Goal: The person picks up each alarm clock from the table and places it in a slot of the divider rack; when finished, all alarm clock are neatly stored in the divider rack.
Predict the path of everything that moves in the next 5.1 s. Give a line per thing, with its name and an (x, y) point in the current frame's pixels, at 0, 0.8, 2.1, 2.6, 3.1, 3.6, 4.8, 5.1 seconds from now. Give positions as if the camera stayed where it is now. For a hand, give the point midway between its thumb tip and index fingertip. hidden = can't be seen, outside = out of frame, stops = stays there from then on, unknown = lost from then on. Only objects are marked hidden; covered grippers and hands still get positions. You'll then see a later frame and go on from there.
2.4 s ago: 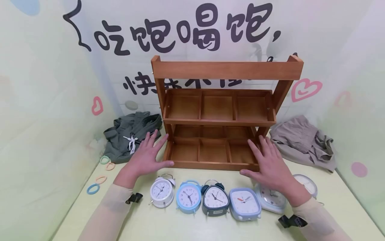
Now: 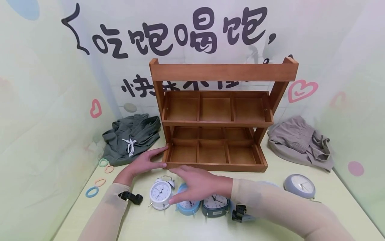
white twin-bell alarm clock: (161, 193) (161, 194) (161, 191) (163, 183) (174, 161) (180, 152) (182, 150) (183, 150)
right hand: (169, 185) (158, 193) (159, 195) (161, 184) (173, 163) (179, 154) stops

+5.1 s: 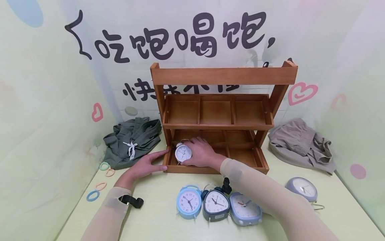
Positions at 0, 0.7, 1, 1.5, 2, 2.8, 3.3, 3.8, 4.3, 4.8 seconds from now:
right hand: (182, 156) (182, 155) (182, 155) (184, 152) (188, 156) (188, 192) (187, 203) (186, 206) (186, 207) (184, 200)

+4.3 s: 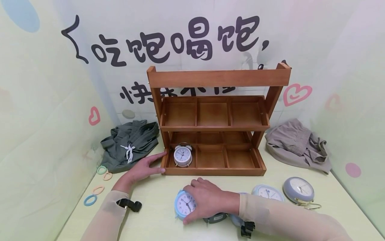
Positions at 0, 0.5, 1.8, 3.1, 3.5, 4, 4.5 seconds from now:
round light blue twin-bell alarm clock: (186, 204) (184, 200) (202, 163) (209, 154) stops
right hand: (184, 209) (182, 202) (200, 165) (207, 155) stops

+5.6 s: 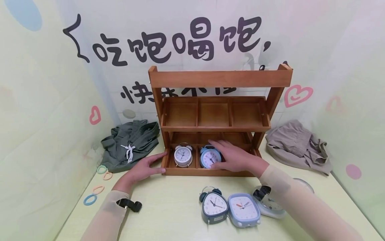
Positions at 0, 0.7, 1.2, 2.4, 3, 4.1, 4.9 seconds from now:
dark green triangular alarm clock: (214, 206) (214, 206) (214, 206) (215, 206) (214, 206) (228, 169) (241, 155)
right hand: (210, 155) (214, 177) (214, 194) (214, 207) (213, 207) (228, 172) (241, 157)

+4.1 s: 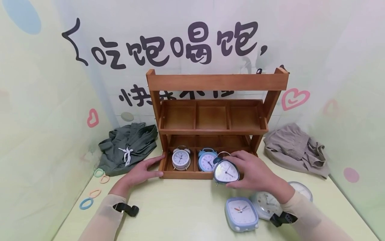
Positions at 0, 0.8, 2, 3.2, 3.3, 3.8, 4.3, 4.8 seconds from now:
dark green triangular alarm clock: (226, 172) (239, 157) stops
right hand: (226, 174) (239, 160) (237, 161) (239, 160) (239, 160) (242, 158) (240, 172) (240, 199)

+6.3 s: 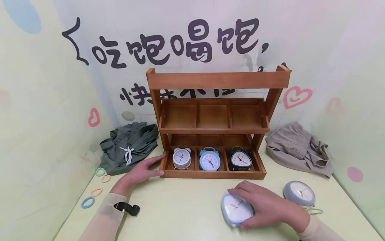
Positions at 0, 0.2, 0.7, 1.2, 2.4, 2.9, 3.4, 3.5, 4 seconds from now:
square periwinkle alarm clock: (238, 208) (235, 204) (230, 183) (220, 154) (188, 114) (181, 111) stops
right hand: (235, 211) (232, 206) (228, 185) (218, 156) (185, 115) (178, 111) stops

